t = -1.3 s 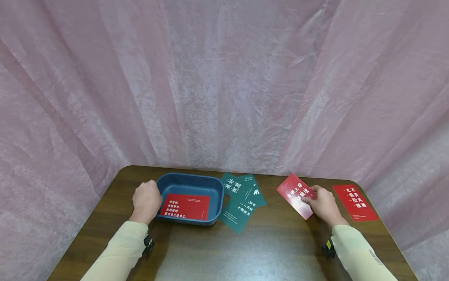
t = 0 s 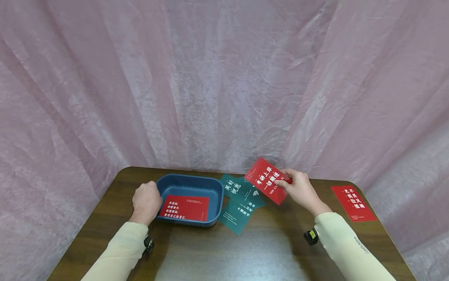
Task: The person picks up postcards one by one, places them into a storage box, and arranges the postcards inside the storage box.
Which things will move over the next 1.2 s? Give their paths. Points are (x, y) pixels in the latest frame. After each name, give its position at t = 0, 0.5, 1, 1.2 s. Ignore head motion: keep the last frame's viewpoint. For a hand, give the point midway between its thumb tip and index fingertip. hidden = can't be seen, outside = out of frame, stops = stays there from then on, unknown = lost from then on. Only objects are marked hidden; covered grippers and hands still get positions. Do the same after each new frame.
red postcard reading 考研上岸: (268, 180) (249, 173) (226, 172) (214, 174)
right hand: (274, 178) (255, 171) (232, 170) (221, 172)

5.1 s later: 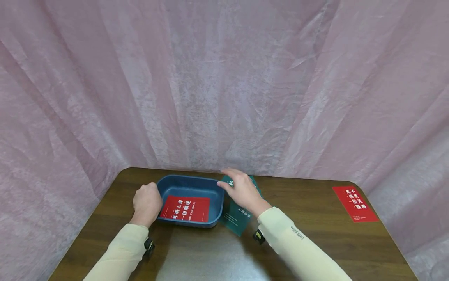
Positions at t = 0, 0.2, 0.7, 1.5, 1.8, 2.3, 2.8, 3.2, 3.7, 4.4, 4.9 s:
red postcard reading 不畏风雨: (355, 204) (355, 204) (355, 204) (355, 204) (354, 204) (336, 200) (334, 201) (326, 205) (322, 206) (321, 206) (312, 206)
right hand: (218, 177) (236, 174) (283, 173) (340, 192) (337, 197) (325, 199) (327, 198) (329, 202) (327, 206) (325, 208) (315, 206)

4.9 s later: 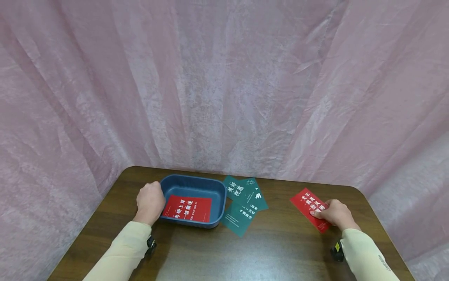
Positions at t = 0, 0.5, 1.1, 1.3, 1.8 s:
red postcard reading 不畏风雨: (314, 209) (306, 207) (293, 200) (289, 194) (269, 180)
right hand: (316, 210) (309, 208) (298, 197) (293, 191) (274, 176)

